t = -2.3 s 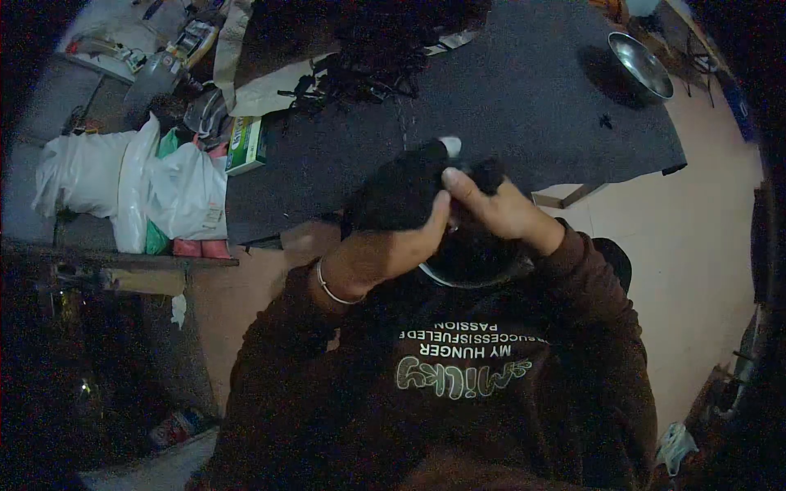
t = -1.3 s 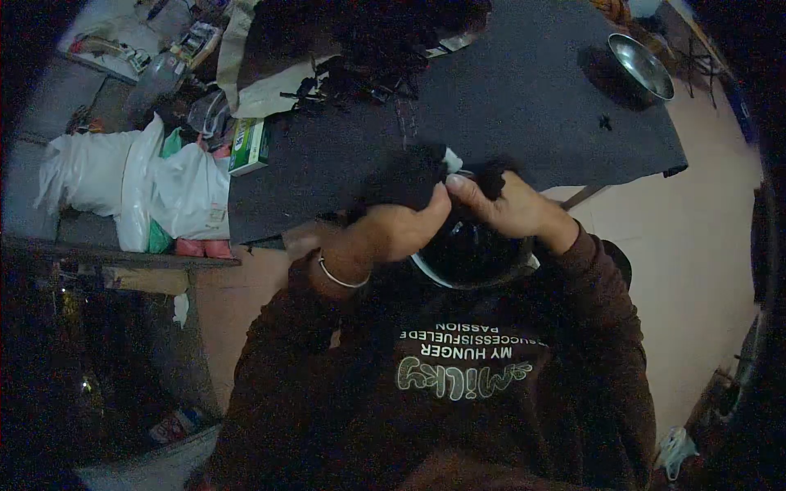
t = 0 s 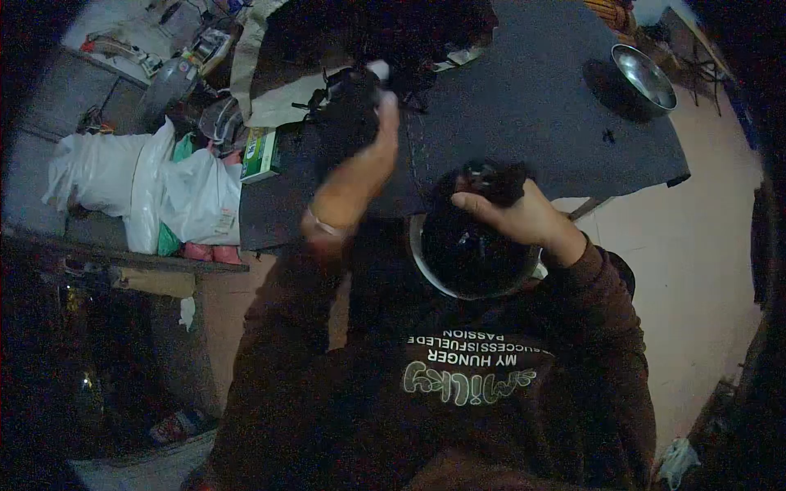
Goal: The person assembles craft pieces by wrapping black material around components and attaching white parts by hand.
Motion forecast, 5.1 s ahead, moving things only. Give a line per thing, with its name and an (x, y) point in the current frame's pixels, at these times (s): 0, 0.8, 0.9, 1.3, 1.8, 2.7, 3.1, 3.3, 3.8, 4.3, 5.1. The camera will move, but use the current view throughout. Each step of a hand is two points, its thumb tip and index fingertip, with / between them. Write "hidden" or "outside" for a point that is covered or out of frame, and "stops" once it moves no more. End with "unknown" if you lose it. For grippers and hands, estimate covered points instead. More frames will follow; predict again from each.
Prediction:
small metal cutter: (483, 176) (486, 164) (496, 162) (494, 224) (436, 346) (397, 355) (340, 378) (314, 315) (342, 331) (396, 301) (396, 317)
black plastic sprue with parts: (411, 98) (429, 122) (436, 126) (439, 193) (393, 284) (317, 381) (310, 330) (294, 336) (329, 323) (369, 305) (379, 314)
left hand: (381, 106)/(374, 98) (408, 135)/(395, 115) (422, 132)/(405, 107) (433, 208)/(432, 166) (390, 311)/(399, 292) (307, 393)/(326, 367) (324, 346)/(309, 308) (285, 353)/(287, 330) (336, 337)/(325, 317) (377, 328)/(366, 301) (380, 332)/(387, 309)
right hand: (462, 200)/(461, 191) (467, 187)/(464, 163) (467, 182)/(465, 156) (467, 218)/(461, 200) (415, 322)/(402, 312) (367, 365)/(376, 343) (319, 359)/(302, 347) (300, 324)/(295, 314) (327, 346)/(360, 340) (378, 311)/(389, 312) (375, 326)/(386, 329)

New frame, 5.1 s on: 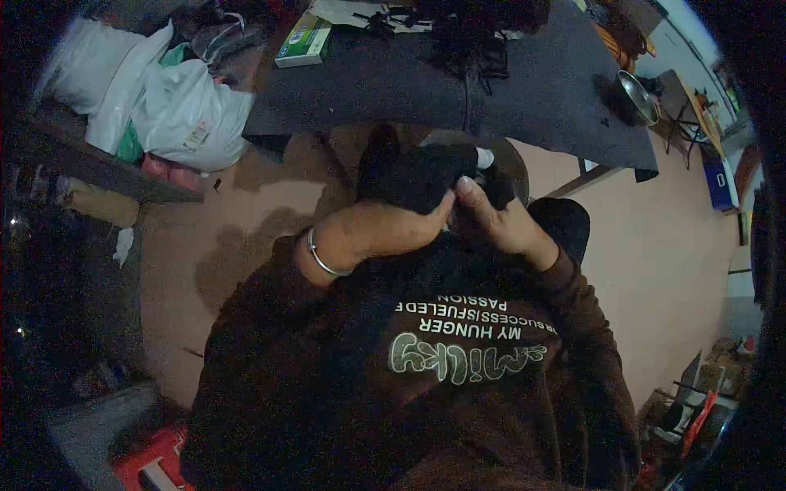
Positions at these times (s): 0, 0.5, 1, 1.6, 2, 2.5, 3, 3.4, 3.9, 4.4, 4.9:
small metal cutter: (478, 179) (477, 179) (477, 179) (470, 188) (494, 190) (508, 162) (491, 171) (515, 115) (512, 129) (537, 119) (515, 133)
black plastic sprue with parts: (458, 177) (451, 176) (457, 182) (455, 190) (454, 159) (471, 172) (480, 171) hidden hidden hidden hidden
black plastic sprue with parts: hidden hidden hidden hidden hidden hidden (493, 78) (493, 78) (508, 91) (501, 127) (490, 126)
left hand: (454, 197)/(469, 171) (453, 188)/(448, 173) (453, 196)/(459, 169) (463, 203)/(460, 192) (446, 170)/(442, 151) (465, 180)/(465, 175) (476, 190)/(478, 153) (485, 163)/(478, 147) (494, 102)/(489, 77) (497, 138)/(495, 121) (487, 137)/(488, 121)
right hand: (462, 182)/(453, 200) (470, 187)/(468, 210) (468, 181)/(461, 207) (456, 196)/(442, 206) (470, 202)/(466, 189) (496, 172)/(497, 167) (481, 177)/(474, 190) (517, 137)/(516, 133) (522, 136)/(523, 118) (510, 124)/(511, 121) (512, 134)/(500, 148)

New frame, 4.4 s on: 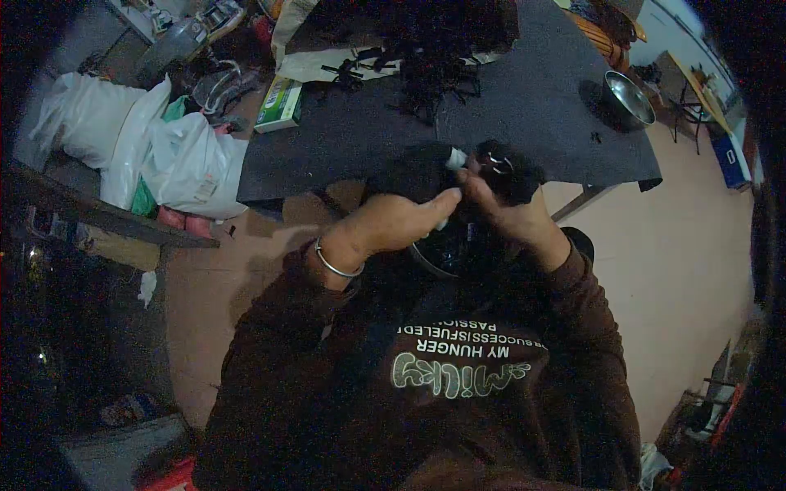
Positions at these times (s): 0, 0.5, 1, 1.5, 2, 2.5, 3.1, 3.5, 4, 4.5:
small metal cutter: (497, 163) (472, 185) (467, 186) (458, 194) (454, 203) (449, 208) (466, 214) (464, 213) (455, 223) (452, 222)
black plastic sprue with parts: (459, 179) (447, 181) (443, 189) (436, 196) (434, 207) (432, 213) (430, 223) stops
left hand: (451, 195)/(452, 174) (440, 196)/(443, 176) (439, 210)/(442, 189) (436, 210)/(436, 192) (434, 225)/(436, 199) (426, 229)/(435, 202) (428, 237)/(429, 209) (431, 244)/(437, 211) stops
right hand: (466, 176)/(469, 170) (465, 189)/(462, 202) (453, 195)/(465, 216) (449, 197)/(443, 218) (441, 213)/(451, 239) (433, 211)/(433, 235) (448, 228)/(448, 230) (442, 237)/(442, 219) (447, 237)/(445, 240) (439, 231)/(452, 271)

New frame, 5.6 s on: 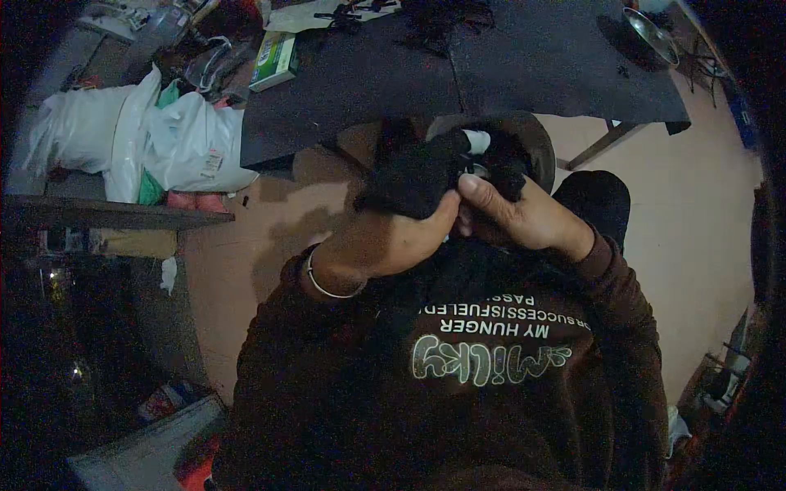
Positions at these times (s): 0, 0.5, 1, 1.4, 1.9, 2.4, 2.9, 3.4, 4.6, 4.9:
small metal cutter: (478, 169) (482, 180) (510, 192) (500, 196) (506, 203) hidden hidden hidden (548, 218) (537, 168)
black plastic sprue with parts: (457, 173) (464, 188) (506, 186) (486, 192) (479, 202) hidden hidden hidden (478, 170) (479, 187)
left hand: (454, 186)/(465, 149) (462, 204)/(469, 173) (499, 211)/(516, 190) (484, 214)/(479, 194) (473, 223)/(463, 201) (550, 175)/(554, 143) (539, 211)/(546, 185) (539, 206)/(541, 180) (470, 179)/(464, 159) (476, 213)/(482, 182)
right hand: (467, 181)/(473, 222) (467, 186)/(469, 225) (504, 211)/(502, 244) (500, 218)/(496, 227) (502, 228)/(498, 227) (478, 127)/(496, 131) (387, 151)/(401, 164) (440, 156)/(444, 165) (516, 201)/(509, 178) (494, 200)/(497, 169)

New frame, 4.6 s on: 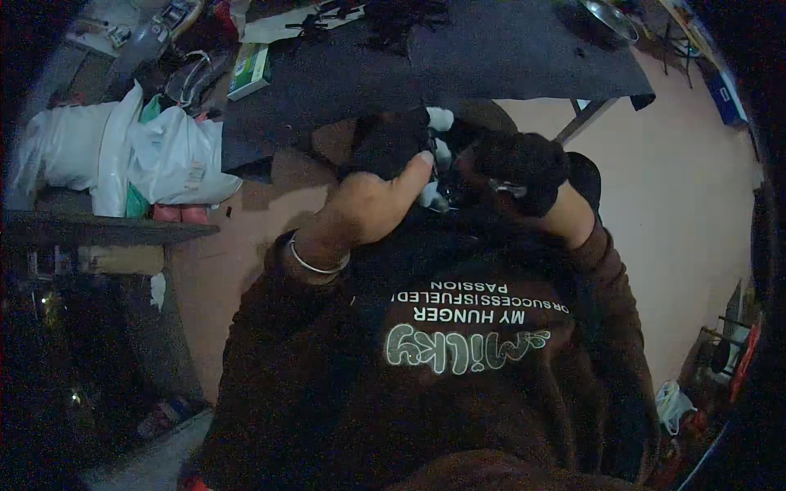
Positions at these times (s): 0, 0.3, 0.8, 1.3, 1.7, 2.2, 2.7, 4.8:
small metal cutter: (510, 188) (493, 142) (458, 158) (466, 134) (488, 136) (478, 138) (477, 73) hidden
left hand: (430, 157)/(426, 142) (439, 188)/(443, 161) (433, 179)/(438, 148) (427, 171)/(431, 130) (430, 171)/(440, 134) (422, 156)/(416, 127) (382, 66)/(359, 80) (376, 3)/outside
right hand: (477, 176)/(469, 154) (455, 175)/(456, 147) (449, 173)/(465, 197) (451, 160)/(445, 148) (457, 170)/(448, 138) (447, 169)/(444, 147) (459, 95)/(458, 86) outside

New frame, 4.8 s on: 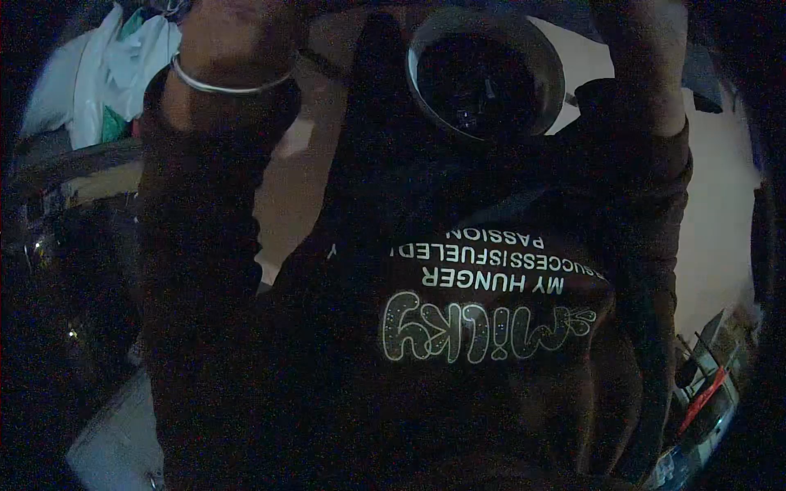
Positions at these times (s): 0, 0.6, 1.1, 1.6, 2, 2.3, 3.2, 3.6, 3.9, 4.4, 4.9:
small metal cutter: hidden hidden hidden hidden (576, 51) hidden hidden (577, 13) (570, 51) (564, 79) (520, 45)
black plastic sprue with parts: hidden hidden hidden hidden hidden hidden (451, 70) (502, 26) (522, 49) (500, 38) (491, 39)
left hand: outside outside outside outside outside (509, 16)/outside (431, 95)/(446, 62) (496, 89)/(466, 46) (481, 112)/(515, 67) (511, 69)/(500, 35) (508, 63)/(510, 33)

